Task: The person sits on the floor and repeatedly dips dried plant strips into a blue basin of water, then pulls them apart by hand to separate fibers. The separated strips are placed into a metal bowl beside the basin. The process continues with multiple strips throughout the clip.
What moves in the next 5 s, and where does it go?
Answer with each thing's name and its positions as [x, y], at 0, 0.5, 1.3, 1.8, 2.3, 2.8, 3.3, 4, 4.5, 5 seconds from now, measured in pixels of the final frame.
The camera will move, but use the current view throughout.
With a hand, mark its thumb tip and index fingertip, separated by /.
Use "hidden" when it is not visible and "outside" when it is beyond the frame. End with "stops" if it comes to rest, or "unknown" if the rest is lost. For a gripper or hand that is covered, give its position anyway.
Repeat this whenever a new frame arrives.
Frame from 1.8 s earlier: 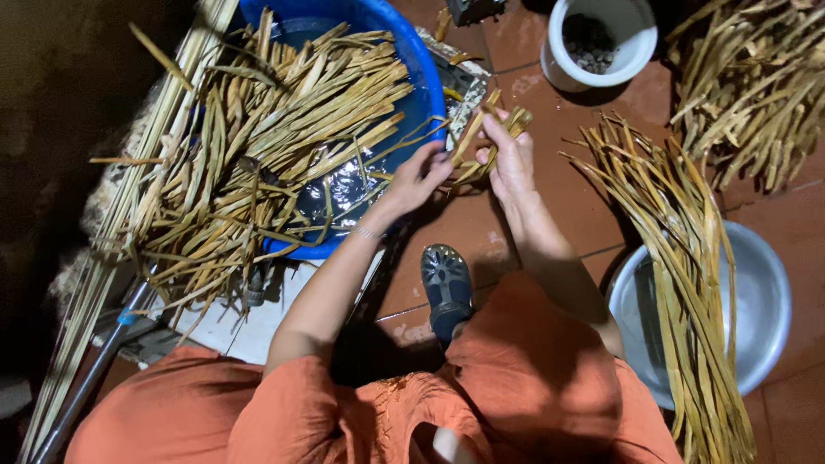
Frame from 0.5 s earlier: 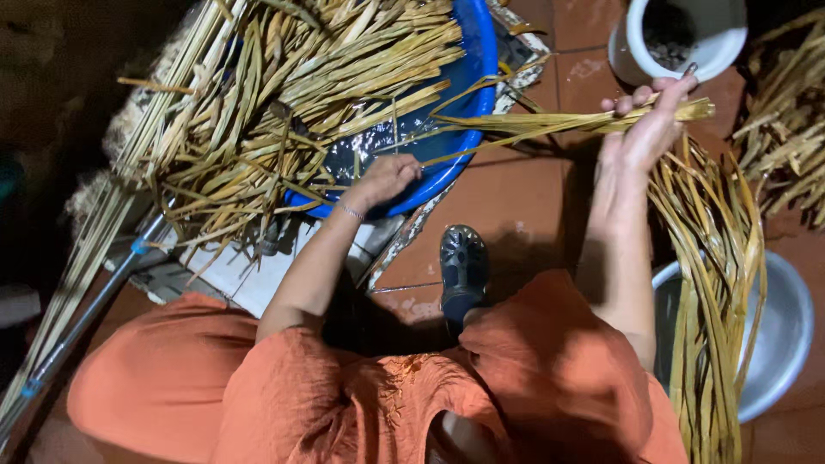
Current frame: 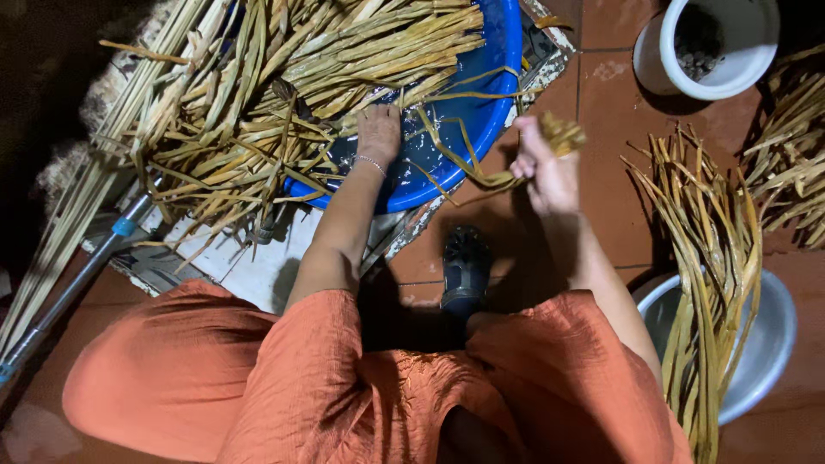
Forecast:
thick bundle of wet plant strips: [513, 178] [582, 150] [559, 166] [567, 176] [584, 151] [598, 149] [633, 152] [580, 151] [592, 142] [548, 175]
left hand: [392, 125]/[394, 110] [414, 130]/[424, 116] [458, 102]/[466, 110] [526, 132]/[526, 106] [591, 160]/[587, 158] [564, 199]/[556, 195] [499, 210]/[489, 204] [417, 113]/[410, 95] [413, 109]/[415, 102] [488, 122]/[496, 136]
right hand: [532, 126]/[524, 122] [697, 107]/[664, 98] [590, 106]/[574, 98] [585, 126]/[584, 115] [650, 109]/[631, 109] [710, 131]/[705, 127] [780, 156]/[776, 154] [710, 119]/[675, 117] [732, 115]/[701, 113] [590, 112]/[573, 101]

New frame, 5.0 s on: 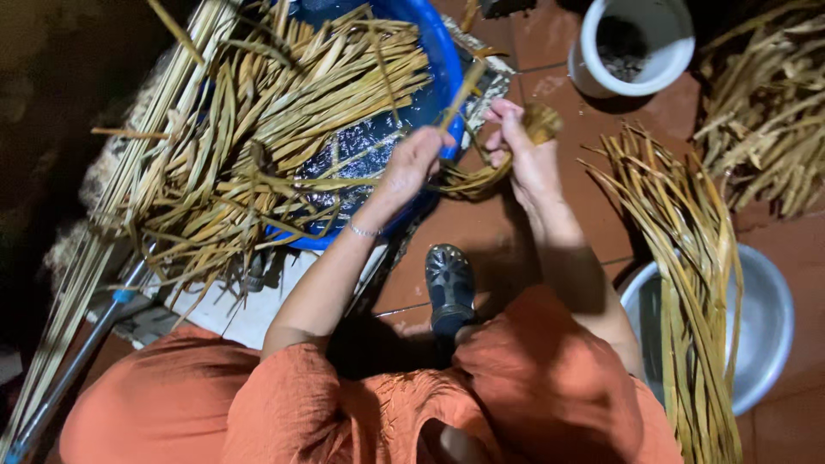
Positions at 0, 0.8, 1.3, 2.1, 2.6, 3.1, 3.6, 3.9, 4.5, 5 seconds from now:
thick bundle of wet plant strips: [492, 174] [529, 142] [581, 125] [506, 172] [491, 158] [511, 130] [530, 136] [562, 134] [584, 132] [593, 101]
left hand: [432, 139]/[443, 149] [497, 188]/[492, 190] [384, 182]/[389, 186] [379, 125]/[374, 115] [463, 158]/[469, 147] [516, 136]/[518, 127] [513, 186]/[506, 189] [471, 207]/[467, 207] [428, 193]/[416, 117] [442, 147]/[450, 125]
right hand: [513, 112]/[499, 106] [636, 105]/[623, 105] [742, 91]/[721, 89] [502, 117]/[501, 114] [508, 114]/[497, 107] [535, 111]/[523, 110] [651, 95]/[634, 96] [683, 107]/[672, 103] [737, 89]/[705, 87] [789, 34]/[712, 65]

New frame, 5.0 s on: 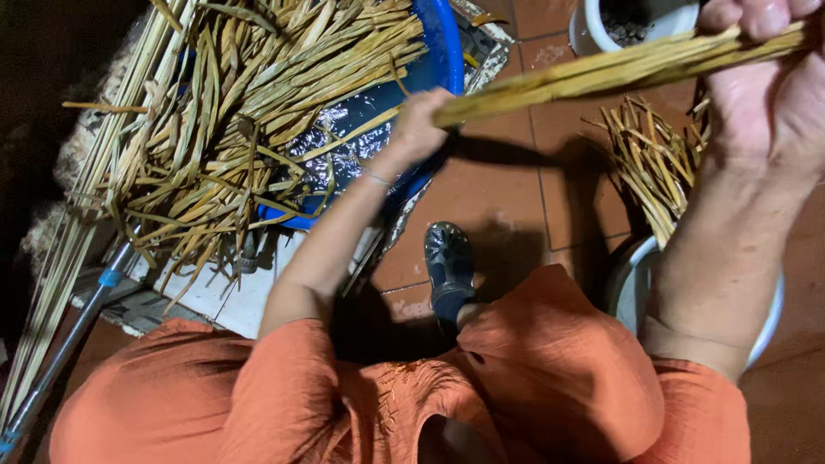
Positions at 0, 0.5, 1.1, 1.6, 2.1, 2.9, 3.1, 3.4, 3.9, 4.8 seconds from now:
thick bundle of wet plant strips: [599, 75] [415, 92] [380, 166] [510, 73] [542, 170] [684, 321] [703, 214] stops
large loose heap of plant strips: [264, 106] [264, 106] [264, 106] [264, 106] [264, 106] [264, 106] [264, 106] [264, 106] [272, 94] [282, 124]
left hand: [445, 123]/[454, 100] [353, 147]/[348, 117] [344, 180]/[346, 176] [374, 121]/[372, 109] [423, 113]/[423, 105] [499, 191]/[522, 177] [406, 156]/[417, 140] [337, 127]/[337, 114] [290, 134]/[255, 94] [290, 146]/[289, 128]
right hand: outside/[739, 35] [452, 48]/[463, 41] [406, 128]/[405, 127] [591, 13]/[592, 5] [704, 235]/[696, 220] outside [722, 458]/outside [766, 387]/[778, 387] [592, 195]/[597, 174] [390, 196]/[390, 193]

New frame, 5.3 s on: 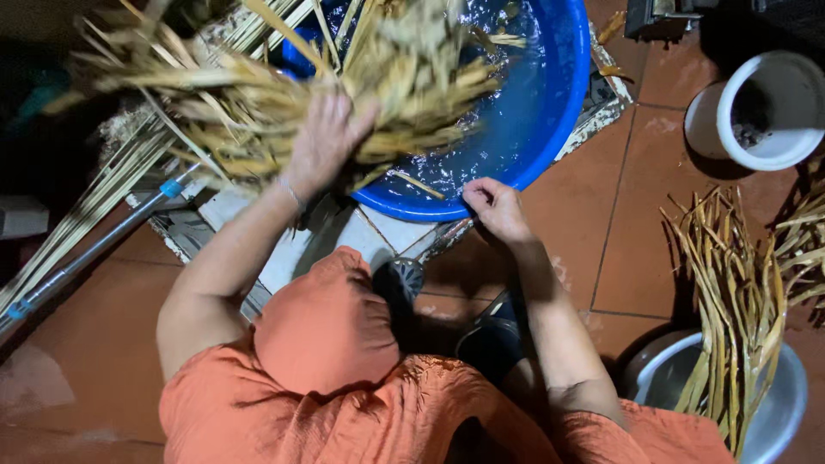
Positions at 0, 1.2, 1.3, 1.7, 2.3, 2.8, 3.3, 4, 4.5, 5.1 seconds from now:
large loose heap of plant strips: [329, 97] [379, 98] stops
thin bunch of long plant strips: hidden [498, 41] [541, 59] [513, 133] [523, 146] [524, 167] [563, 166] [609, 188] [564, 142] [480, 154]
left hand: [343, 129]/[373, 97] [474, 34]/[488, 14] [497, 50]/[519, 23] [405, 166]/[398, 136] [562, 158]/[562, 129] [565, 149]/[553, 169] [557, 177]/[541, 196] [529, 206]/[514, 218] [390, 161]/[376, 153] [364, 82]/[364, 80]
right hand: [467, 191]/[467, 188] [482, 147]/[449, 160] [503, 139]/[452, 148] [652, 113]/[638, 91] [626, 133]/[599, 111] [615, 111]/[598, 113] [680, 122]/[681, 114] [824, 149]/[813, 140] [757, 112]/[733, 104] [567, 121]/[555, 121]

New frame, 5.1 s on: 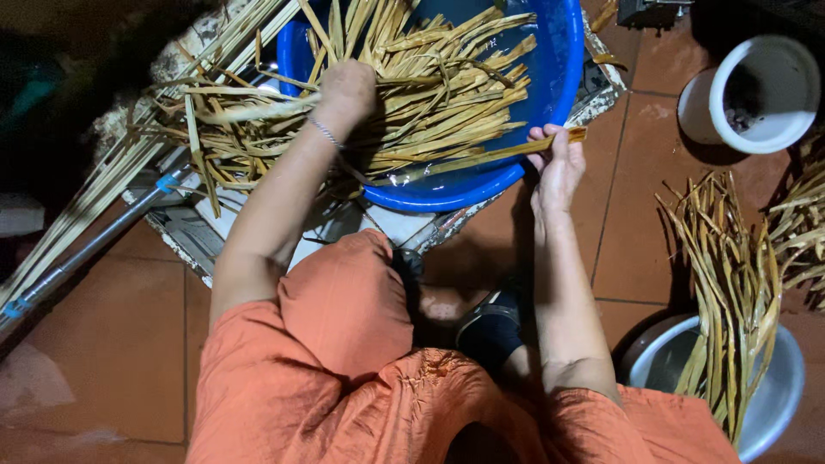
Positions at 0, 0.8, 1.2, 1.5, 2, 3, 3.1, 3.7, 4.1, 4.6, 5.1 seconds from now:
thin bunch of long plant strips: [477, 160] [535, 174] [535, 159] [547, 152] [577, 163] [499, 172] [495, 174] [507, 166] [542, 164] [554, 172] [637, 150]
left hand: [360, 87]/[360, 85] [530, 144]/[520, 158] [550, 147]/[541, 168] [532, 171]/[524, 188] [514, 195]/[507, 210] [416, 115]/[413, 110] [416, 112]/[414, 108] [465, 141]/[462, 140] [456, 192]/[468, 165] [551, 141]/[555, 134] [589, 134]/[590, 124]
right hand: [564, 128]/[552, 128] [570, 129]/[553, 116] [596, 120]/[572, 120] [630, 113]/[617, 115] [712, 146]/[717, 146] [521, 125]/[513, 127] [516, 132]/[506, 133] [558, 118]/[531, 117] [606, 113]/[601, 99] [592, 138]/[591, 111] [681, 168]/[683, 137]

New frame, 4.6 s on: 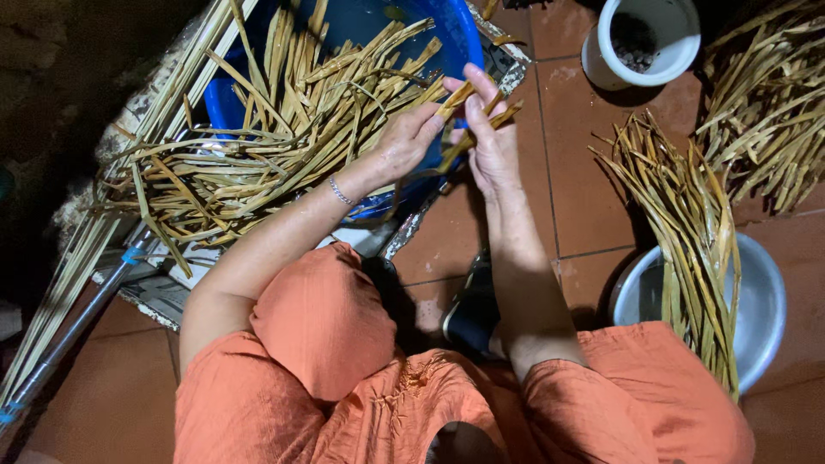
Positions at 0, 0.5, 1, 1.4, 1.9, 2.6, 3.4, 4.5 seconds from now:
thin bunch of long plant strips: [455, 144] [499, 97] [500, 95] [466, 89] [471, 121] [464, 128] [456, 116] [495, 129]
left hand: [444, 119]/[448, 113] [454, 96]/[451, 87] [464, 90]/[463, 87] [446, 78]/[440, 71] [450, 122]/[447, 132] [450, 133]/[442, 133] [450, 107]/[450, 105] [475, 143]/[474, 163]
right hand: [470, 102]/[464, 82] [539, 101]/[534, 76] [532, 105]/[531, 104] [483, 116]/[480, 100] [485, 111]/[490, 106] [470, 125]/[473, 120] [461, 122]/[466, 109] [589, 51]/[569, 60]

